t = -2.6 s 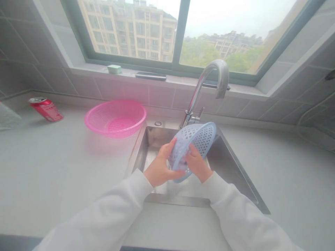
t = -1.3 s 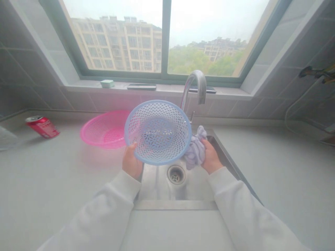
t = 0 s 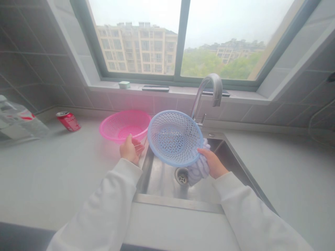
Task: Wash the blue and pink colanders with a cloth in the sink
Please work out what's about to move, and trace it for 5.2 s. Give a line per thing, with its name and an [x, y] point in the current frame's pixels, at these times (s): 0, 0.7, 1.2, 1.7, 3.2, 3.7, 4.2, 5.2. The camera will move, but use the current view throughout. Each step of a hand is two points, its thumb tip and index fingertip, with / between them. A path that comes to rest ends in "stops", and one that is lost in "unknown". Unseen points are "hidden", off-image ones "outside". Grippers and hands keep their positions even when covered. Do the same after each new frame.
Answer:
blue plastic colander: [175, 138] [158, 139] [143, 133] [129, 128] stops
pink plastic colander: [126, 128] [122, 99] [148, 110] [176, 132] [204, 165] [198, 156] [199, 156] [196, 152]
lavender striped cloth: [199, 167] [172, 153] [196, 153] [222, 153] [192, 149] [184, 166] [185, 162] [189, 178]
left hand: [131, 134]/[135, 140] [130, 132]/[142, 139] [151, 136]/[157, 150] [168, 149]/[165, 161] [191, 171]/[183, 145] [185, 163]/[176, 140] [187, 169]/[177, 140] [188, 178]/[180, 142]
right hand: [196, 150]/[193, 148] [171, 138]/[167, 142] unknown

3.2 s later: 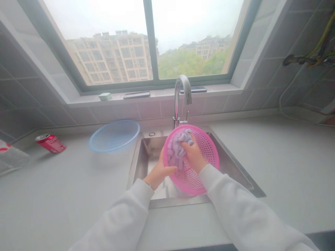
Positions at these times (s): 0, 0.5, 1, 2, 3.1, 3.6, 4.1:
pink plastic colander: [191, 160] [185, 152] [186, 152] [182, 149] [175, 146] [181, 148] [176, 151]
lavender striped cloth: [179, 146] [173, 164] [173, 160] [179, 175] [175, 173] [184, 159] [177, 182]
left hand: [180, 168]/[171, 145] [172, 161]/[163, 141] [175, 167]/[164, 141] [179, 175]/[166, 142] [170, 161]/[160, 140] [176, 171]/[172, 145] [173, 172]/[167, 147]
right hand: [179, 143]/[184, 134] [172, 167]/[165, 157] [171, 159]/[168, 149] [167, 161]/[164, 160] [168, 171]/[161, 158] [182, 146]/[177, 142] [164, 171]/[160, 159]

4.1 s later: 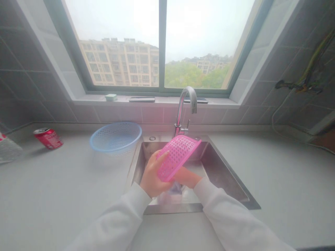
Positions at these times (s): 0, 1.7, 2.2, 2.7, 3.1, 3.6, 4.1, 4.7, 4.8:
pink plastic colander: [177, 156] [178, 156] [185, 156] [185, 159] [178, 157] [185, 163] [183, 163] [187, 161] [183, 160]
lavender striped cloth: [176, 188] hidden [179, 184] [179, 185] [173, 187] [184, 167] [184, 168] [182, 169] [176, 180]
left hand: [173, 177]/[170, 152] [173, 173]/[167, 152] [177, 176]/[174, 152] [177, 179]/[177, 155] [170, 167]/[163, 148] [175, 174]/[174, 152] [176, 170]/[169, 151] [180, 181]/[172, 152] [176, 174]/[171, 151]

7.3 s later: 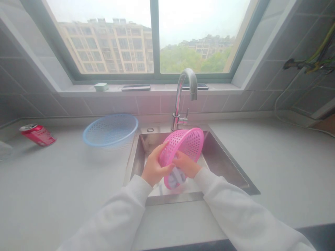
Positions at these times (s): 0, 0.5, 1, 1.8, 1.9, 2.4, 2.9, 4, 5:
pink plastic colander: [181, 153] [184, 156] [185, 155] [181, 155] [179, 154] [186, 147] [186, 150] [186, 155] [181, 152]
lavender striped cloth: [176, 178] [188, 160] [177, 180] [175, 177] [179, 172] [179, 178] [181, 171] [175, 164] [172, 184]
left hand: [175, 164]/[170, 142] [178, 171]/[176, 146] [176, 173]/[176, 146] [176, 172]/[163, 138] [174, 174]/[162, 138] [179, 185]/[173, 145] [181, 185]/[175, 146] [174, 161]/[170, 142] [169, 159]/[165, 141]
right hand: [166, 161]/[161, 153] [187, 139]/[177, 140] [173, 152]/[169, 147] [173, 154]/[171, 148] [176, 148]/[172, 145] [166, 158]/[162, 152] [177, 147]/[172, 142] [170, 150]/[166, 142] [164, 167]/[159, 163]

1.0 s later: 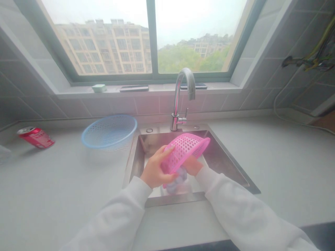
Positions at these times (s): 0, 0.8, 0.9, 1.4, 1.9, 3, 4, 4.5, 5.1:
pink plastic colander: [184, 155] [181, 155] [178, 154] [185, 147] [186, 150] [185, 155] [181, 152] [187, 158] [176, 154]
lavender striped cloth: [176, 181] [175, 178] [179, 173] [179, 178] [181, 171] [174, 165] [172, 184] [181, 162] [175, 177]
left hand: [176, 173]/[175, 147] [176, 173]/[162, 138] [173, 174]/[161, 139] [179, 186]/[173, 146] [181, 185]/[175, 146] [173, 162]/[169, 142] [168, 159]/[164, 141] [176, 166]/[174, 146] [167, 169]/[159, 138]
right hand: [172, 153]/[169, 148] [172, 154]/[170, 149] [176, 149]/[171, 145] [165, 159]/[162, 152] [177, 147]/[171, 143] [170, 151]/[165, 142] [163, 168]/[158, 164] [176, 144]/[170, 143] [172, 156]/[171, 151]

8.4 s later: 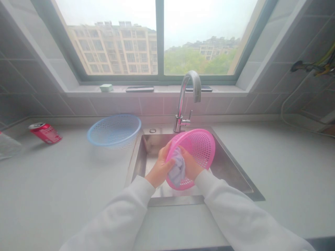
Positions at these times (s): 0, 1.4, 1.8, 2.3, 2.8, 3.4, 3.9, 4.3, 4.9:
pink plastic colander: [191, 157] [187, 156] [185, 153] [189, 151] [183, 151] [182, 154] [188, 154] [184, 153] [182, 153]
lavender striped cloth: hidden [192, 138] [169, 168] [193, 138] [166, 166] [170, 185] [174, 184] [176, 183] [176, 185]
left hand: [175, 159]/[171, 143] [169, 162]/[168, 148] [165, 154]/[164, 144] [173, 165]/[170, 142] [162, 152]/[153, 135] [178, 169]/[167, 141] [179, 168]/[175, 145] [173, 163]/[172, 146] [174, 163]/[172, 146]

